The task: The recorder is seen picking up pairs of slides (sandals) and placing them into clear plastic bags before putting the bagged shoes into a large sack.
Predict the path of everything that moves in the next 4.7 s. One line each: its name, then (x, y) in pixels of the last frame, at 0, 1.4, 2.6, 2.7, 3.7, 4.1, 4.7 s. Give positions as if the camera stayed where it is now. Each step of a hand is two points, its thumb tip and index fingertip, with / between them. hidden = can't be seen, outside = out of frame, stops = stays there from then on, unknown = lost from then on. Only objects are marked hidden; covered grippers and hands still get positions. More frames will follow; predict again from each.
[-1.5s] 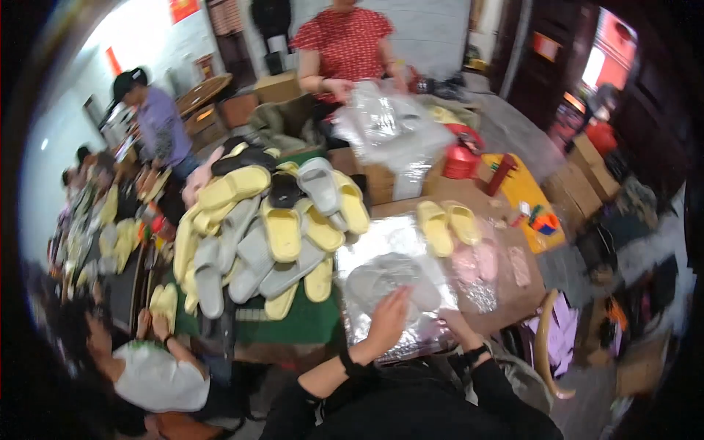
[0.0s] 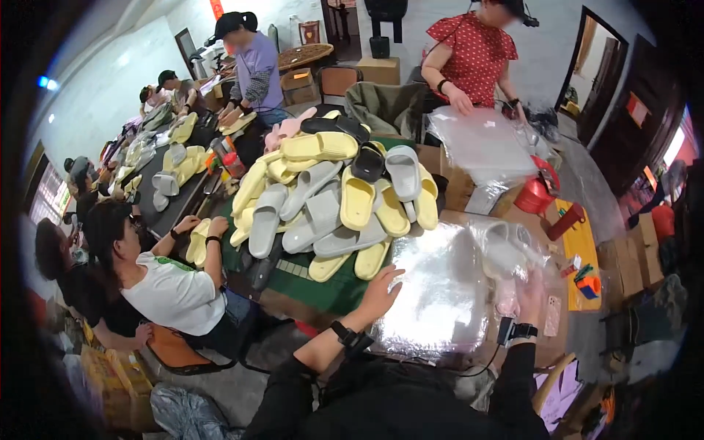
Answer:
single gray slide: (267, 220) (274, 219) (263, 212) (268, 217) (258, 209) (279, 230) (276, 218)
pair of gray slides: (315, 205) (315, 205) (315, 205) (315, 205) (328, 182) (342, 172) (421, 172)
left hand: (401, 285)/(404, 271) (266, 243)/(271, 254) (263, 245)/(265, 238) (267, 245)/(270, 239) (269, 238)/(273, 229) (298, 248)/(301, 247) (287, 237)/(292, 237)
right hand: (538, 273)/(532, 265) (499, 319)/(511, 317) (434, 304)/(436, 297) (418, 298)/(419, 293) (347, 197)/(355, 202) (377, 186)/(380, 185) (473, 221)/(471, 199)

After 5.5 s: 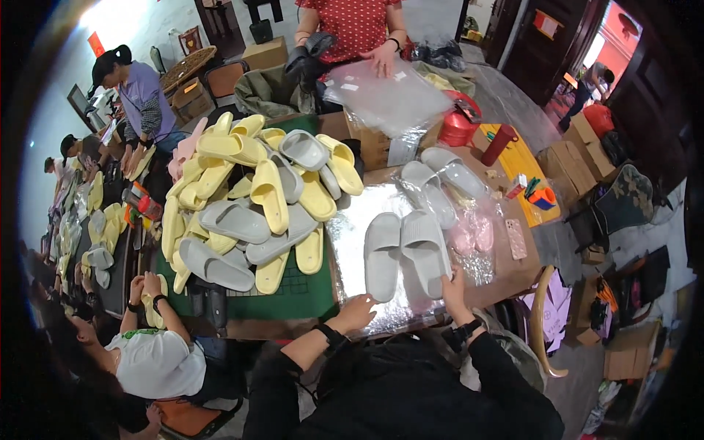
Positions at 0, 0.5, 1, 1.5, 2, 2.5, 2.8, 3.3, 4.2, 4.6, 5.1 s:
pair of gray slides: (405, 254) (394, 252) (393, 245) (394, 258) (418, 325) (424, 329) (426, 329) (435, 327) (445, 297) (438, 290) (417, 261)
clear plastic bag: (385, 258) (385, 258) (385, 258) (385, 258) (391, 246) (393, 248) (390, 248) (394, 248) (396, 255) (401, 257) (408, 261)
left hand: (374, 313)/(376, 303) (372, 324)/(381, 309) (370, 327)/(379, 312) (379, 324)/(387, 309) (375, 310)/(385, 295) (389, 323)/(391, 300) (386, 310)/(384, 287) (385, 297)/(384, 284) (398, 302)/(396, 282) (409, 312)/(414, 293) (416, 337)/(431, 320)
right hand: (442, 274)/(448, 267) (427, 278)/(432, 268) (386, 266)/(384, 250) (396, 264)/(397, 258) (440, 328)/(427, 325) (447, 334)/(432, 331) (454, 333)/(437, 329) (459, 328)/(446, 325) (449, 302)/(450, 301) (430, 302)/(431, 296) (399, 273)/(403, 263)

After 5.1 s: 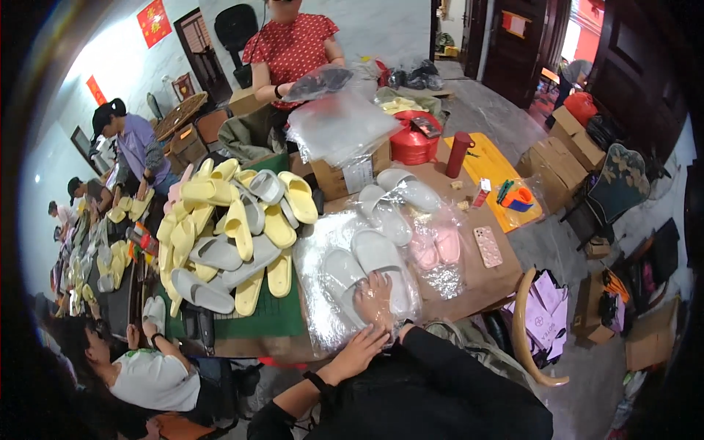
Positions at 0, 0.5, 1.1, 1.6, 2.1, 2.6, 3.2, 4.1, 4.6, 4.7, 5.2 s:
pair of gray slides: (365, 277) (357, 282) (361, 283) (358, 279) (369, 286) (391, 262) (436, 198) (434, 221) (404, 222) (366, 222) (328, 268)
clear plastic bag: (354, 277) (353, 277) (355, 280) (359, 279) (372, 286) (396, 253) (441, 205) (438, 223) (410, 219) (373, 219) (332, 265)
left hand: (376, 352)/(388, 335) (359, 323)/(363, 308) (369, 310)/(375, 307) (368, 309)/(374, 297) (393, 325)/(396, 309) (351, 303)/(341, 288) (358, 334)/(356, 322) (358, 337)/(359, 326) (353, 316)/(347, 296) (340, 296)/(322, 272) (339, 306)/(329, 270)
right hand: (359, 292)/(362, 282) (374, 323)/(373, 309) (408, 317)/(406, 320) (390, 295)/(385, 290) (396, 294)/(396, 292) (399, 212)/(399, 211) (482, 216)/(481, 214) (436, 220)/(436, 219) (421, 195)/(420, 192) (393, 209)/(389, 208) (350, 235)/(350, 238)

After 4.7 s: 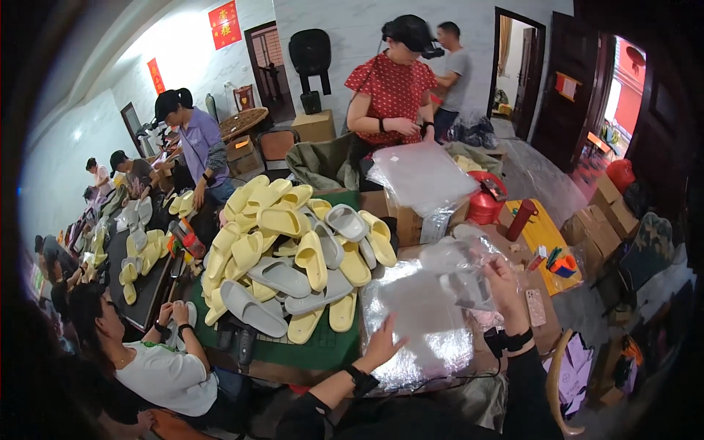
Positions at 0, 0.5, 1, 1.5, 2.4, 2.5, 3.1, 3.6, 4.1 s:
bagged pair of gray slides: (466, 238) (466, 238) (466, 238) (466, 238) (466, 238) (466, 238) (466, 238) (472, 260) (474, 270)
pair of gray slides: (462, 275) (422, 312) (423, 307) (432, 310) (443, 315) (441, 325) (421, 319) (429, 319) (423, 321)
clear plastic bag: (462, 273) (422, 310) (423, 307) (432, 310) (440, 312) (438, 324) (421, 319) (429, 319) (423, 321)
bagged pair of pink slides: (489, 316) (489, 316) (489, 316) (489, 316) (489, 316) (489, 316) (489, 316) (506, 301) (491, 313)
left hand: (406, 339)/(393, 314) (412, 348)/(418, 314) (415, 328)/(406, 302) (423, 330)/(415, 311) (397, 312)/(392, 309) (394, 309)/(390, 304) (384, 311)/(382, 302) (396, 316)/(395, 308) (389, 316)/(390, 309)
right hand: (485, 267)/(483, 265) (451, 285)/(450, 288) (431, 307)/(432, 286) (455, 308)/(456, 304) (470, 297)/(487, 282) (485, 295)/(506, 290) (470, 272)/(471, 273) (485, 289)/(486, 291) (498, 302)/(503, 303)

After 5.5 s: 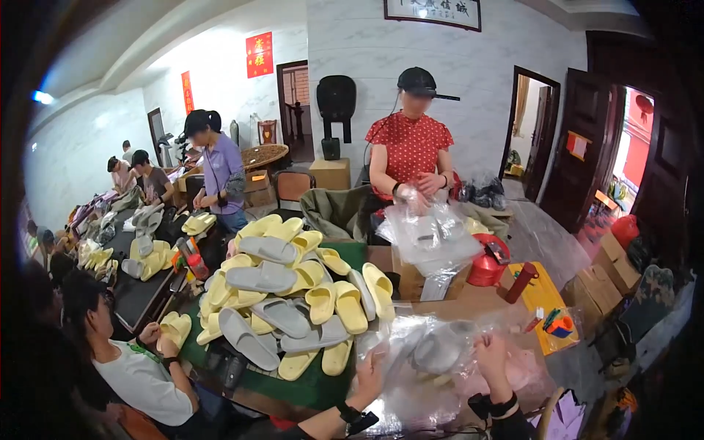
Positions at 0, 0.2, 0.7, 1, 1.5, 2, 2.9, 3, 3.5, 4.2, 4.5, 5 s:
bagged pair of gray slides: (442, 350) (430, 347) (388, 346) (386, 352) (386, 364) (388, 369) (488, 365) (527, 410) hidden hidden outside outside
pair of gray slides: (412, 363) (401, 359) (377, 374) (372, 379) (372, 387) (375, 391) hidden hidden hidden hidden hidden hidden
clear plastic bag: (409, 363) (399, 359) (374, 374) (370, 380) (370, 388) (373, 393) hidden hidden hidden hidden hidden hidden
bagged pair of pink slides: (500, 379) (490, 375) (467, 363) (464, 366) (471, 369) (473, 371) outside outside hidden hidden hidden hidden
bagged pair of yellow slides: (440, 382) (424, 383) (425, 393) (426, 398) (427, 406) (426, 408) (445, 427) outside hidden hidden hidden hidden
left hand: (377, 354)/(380, 348) (375, 347)/(381, 342) (411, 377)/(422, 356) (412, 381)/(424, 362) (423, 392)/(414, 375) (429, 406)/(425, 382) outside outside outside outside outside outside
right hand: (483, 340)/(483, 341) (476, 340)/(479, 345) (437, 347)/(442, 350) (426, 351)/(433, 357) (416, 370)/(423, 368) (424, 363)/(430, 363) (545, 397)/(547, 396) (578, 438)/(583, 436) unknown

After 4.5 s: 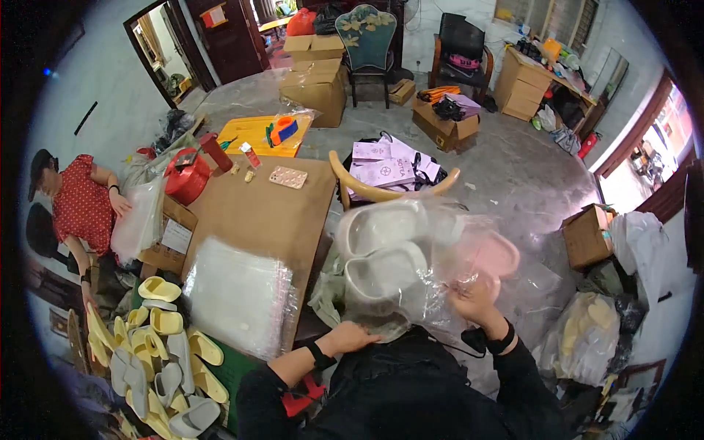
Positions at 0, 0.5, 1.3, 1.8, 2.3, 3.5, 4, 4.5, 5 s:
bagged pair of gray slides: (385, 251) (389, 293) (352, 294) (366, 293) (368, 285) (359, 274) stops
bagged pair of pink slides: (486, 258) (466, 290) (410, 267) (423, 274) (414, 274) hidden hidden hidden hidden
large gray-green woven sack: (352, 288) (384, 273) (382, 274) (390, 271) (396, 273) (382, 250) (385, 251) (385, 257) (398, 236)
left hand: (367, 341)/(382, 337) (348, 356)/(370, 353) (357, 343)/(372, 336) (355, 307)/(354, 312) (349, 280)/(336, 260) (322, 205)/(323, 203) (327, 208)/(329, 203) (321, 207)/(322, 200) (341, 202)/(337, 202)
right hand: (451, 289)/(450, 286) (437, 307)/(438, 302) (381, 305)/(378, 297) (404, 308)/(407, 309) (389, 326)/(390, 322) (375, 248)/(374, 248) (378, 215)/(372, 198) (447, 232)/(445, 227) (469, 172)/(471, 171)

